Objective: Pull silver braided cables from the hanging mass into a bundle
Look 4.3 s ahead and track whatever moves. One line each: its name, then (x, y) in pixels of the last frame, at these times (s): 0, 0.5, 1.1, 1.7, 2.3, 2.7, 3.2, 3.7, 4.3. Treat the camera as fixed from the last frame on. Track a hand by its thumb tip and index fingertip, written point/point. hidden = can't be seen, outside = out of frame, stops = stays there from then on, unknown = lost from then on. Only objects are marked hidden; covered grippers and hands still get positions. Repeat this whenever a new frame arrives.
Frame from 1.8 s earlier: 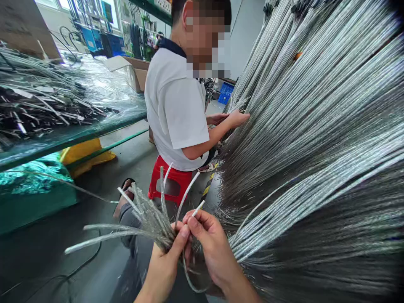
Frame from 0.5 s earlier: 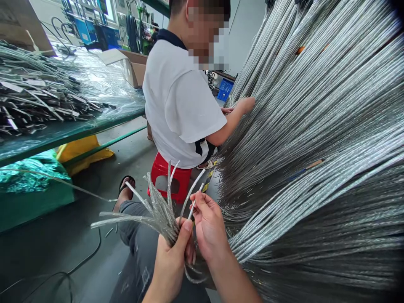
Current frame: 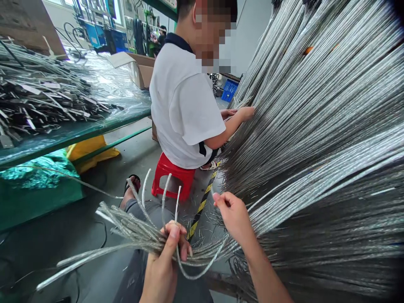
bundle of silver braided cables: (158, 242) (154, 234) (153, 236) (158, 231) (158, 230) (155, 231) (155, 233) (161, 235) (167, 236)
single silver braided cable: hidden hidden hidden (192, 222) (196, 221) (198, 225) (179, 251) (217, 247) (191, 289)
left hand: (178, 225)/(182, 234) (166, 215)/(176, 216) (164, 218)/(174, 216) (178, 222)/(175, 211) (176, 216)/(176, 213) (168, 214)/(168, 215) (176, 218)/(177, 227) (182, 222)/(185, 223) (195, 229)/(194, 223)
right hand: (213, 193)/(215, 208) (188, 250)/(188, 249) (192, 226)/(188, 224) (199, 223)/(196, 237) (202, 225)/(199, 236) (208, 228)/(209, 241) (201, 232)/(198, 224) (224, 190)/(215, 189) (198, 213)/(192, 215)

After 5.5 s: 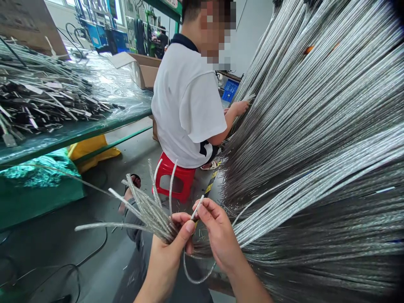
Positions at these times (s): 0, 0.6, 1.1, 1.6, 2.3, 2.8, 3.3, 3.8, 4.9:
single silver braided cable: (187, 276) (189, 277) (192, 277) (189, 269) (189, 267) (190, 273) (191, 273) (190, 273) (192, 268)
right hand: (199, 205)/(194, 212) (196, 208)/(196, 218) (197, 208)/(195, 215) (194, 219)/(188, 219) (198, 204)/(198, 214) (193, 207)/(202, 219) (197, 207)/(199, 219) (199, 207)/(192, 218) (196, 204)/(198, 213)

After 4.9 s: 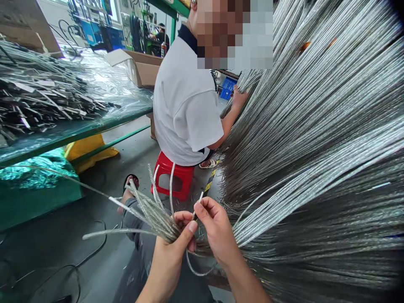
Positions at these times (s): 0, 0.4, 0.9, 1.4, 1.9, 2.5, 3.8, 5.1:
bundle of silver braided cables: (169, 230) (166, 229) (167, 227) (165, 230) (167, 231) (166, 229) (175, 224) (173, 226)
single silver braided cable: (191, 268) (189, 268) (192, 267) (190, 264) (194, 264) (193, 260) (196, 266) (193, 268)
left hand: (194, 221)/(193, 219) (191, 221)/(194, 219) (191, 219)/(195, 220) (189, 220)/(191, 220) (193, 223)/(197, 224) (190, 218)/(193, 219) (203, 215)/(195, 227) (201, 217)/(194, 228)
right hand: (195, 203)/(196, 213) (196, 210)/(194, 216) (198, 209)/(192, 215) (195, 206)/(188, 210) (196, 209)/(197, 221) (194, 209)/(189, 213) (202, 197)/(199, 206) (198, 196)/(196, 202)

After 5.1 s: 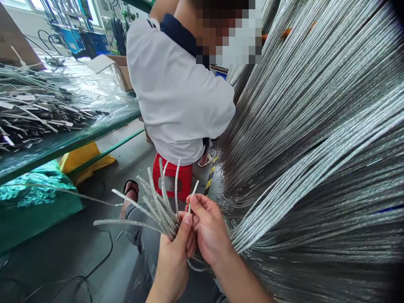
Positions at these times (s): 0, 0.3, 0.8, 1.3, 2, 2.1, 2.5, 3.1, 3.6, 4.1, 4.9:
bundle of silver braided cables: (169, 227) (169, 227) (167, 233) (161, 241) (171, 239) (172, 238) (172, 241) (161, 256) (151, 238) (149, 238) (159, 229)
single silver braided cable: (191, 266) (191, 266) (190, 274) (185, 280) (195, 279) (196, 278) (197, 280) (190, 292) (172, 243) hidden hidden
left hand: (195, 215)/(191, 226) (195, 215)/(192, 225) (193, 221)/(189, 229) (185, 222)/(185, 234) (197, 226)/(192, 227) (198, 226)/(193, 227) (199, 229)/(194, 232) (182, 238)/(185, 252) (165, 217)/(174, 215) (161, 216)/(170, 216) unknown
right hand: (191, 195)/(191, 201) (192, 193)/(192, 200) (190, 190)/(191, 195) (182, 198)/(179, 203) (192, 197)/(191, 205) (192, 195)/(192, 204) (194, 193)/(194, 198) (229, 167)/(224, 175) (175, 251)/(176, 238) (210, 216)/(204, 215) (197, 230)/(196, 218)

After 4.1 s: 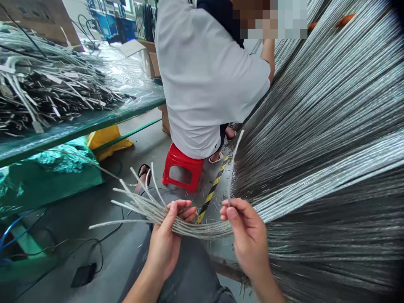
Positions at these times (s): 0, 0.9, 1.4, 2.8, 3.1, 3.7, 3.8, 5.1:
bundle of silver braided cables: (164, 219) (174, 213) (179, 210) hidden hidden (170, 220) stops
single silver braided cable: (229, 195) hidden hidden hidden hidden (199, 255) (199, 256) (191, 260)
right hand: (226, 210)/(220, 208) (208, 222)/(207, 210) (192, 238)/(195, 232) unknown

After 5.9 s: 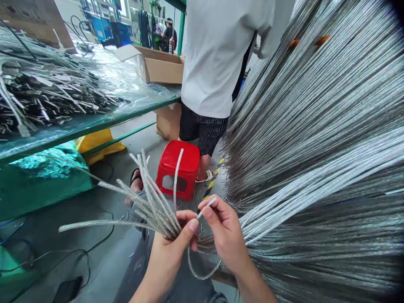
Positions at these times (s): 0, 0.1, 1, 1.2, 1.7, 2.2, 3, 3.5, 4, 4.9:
bundle of silver braided cables: (169, 227) (169, 227) (168, 229) (168, 228) (170, 225) (171, 225) (186, 224) (186, 237) (167, 224) (173, 230)
single silver braided cable: (191, 268) (191, 268) (191, 269) (191, 267) (191, 266) (193, 266) (205, 210) (208, 222) (187, 233) hidden
left hand: (195, 220)/(197, 220) (195, 220)/(197, 220) (194, 223)/(196, 221) (194, 220)/(196, 221) (195, 216)/(196, 218) (198, 217)/(200, 222) (208, 214)/(206, 221) (210, 226)/(208, 237) (186, 212)/(190, 211) (193, 222)/(198, 217)
right hand: (204, 206)/(199, 212) (203, 208)/(197, 213) (200, 207)/(196, 215) (201, 206)/(196, 212) (198, 211)/(201, 216) (200, 212)/(199, 218) (209, 192)/(206, 200) (244, 171)/(239, 179) (191, 245)/(192, 222) (191, 203)/(185, 198)

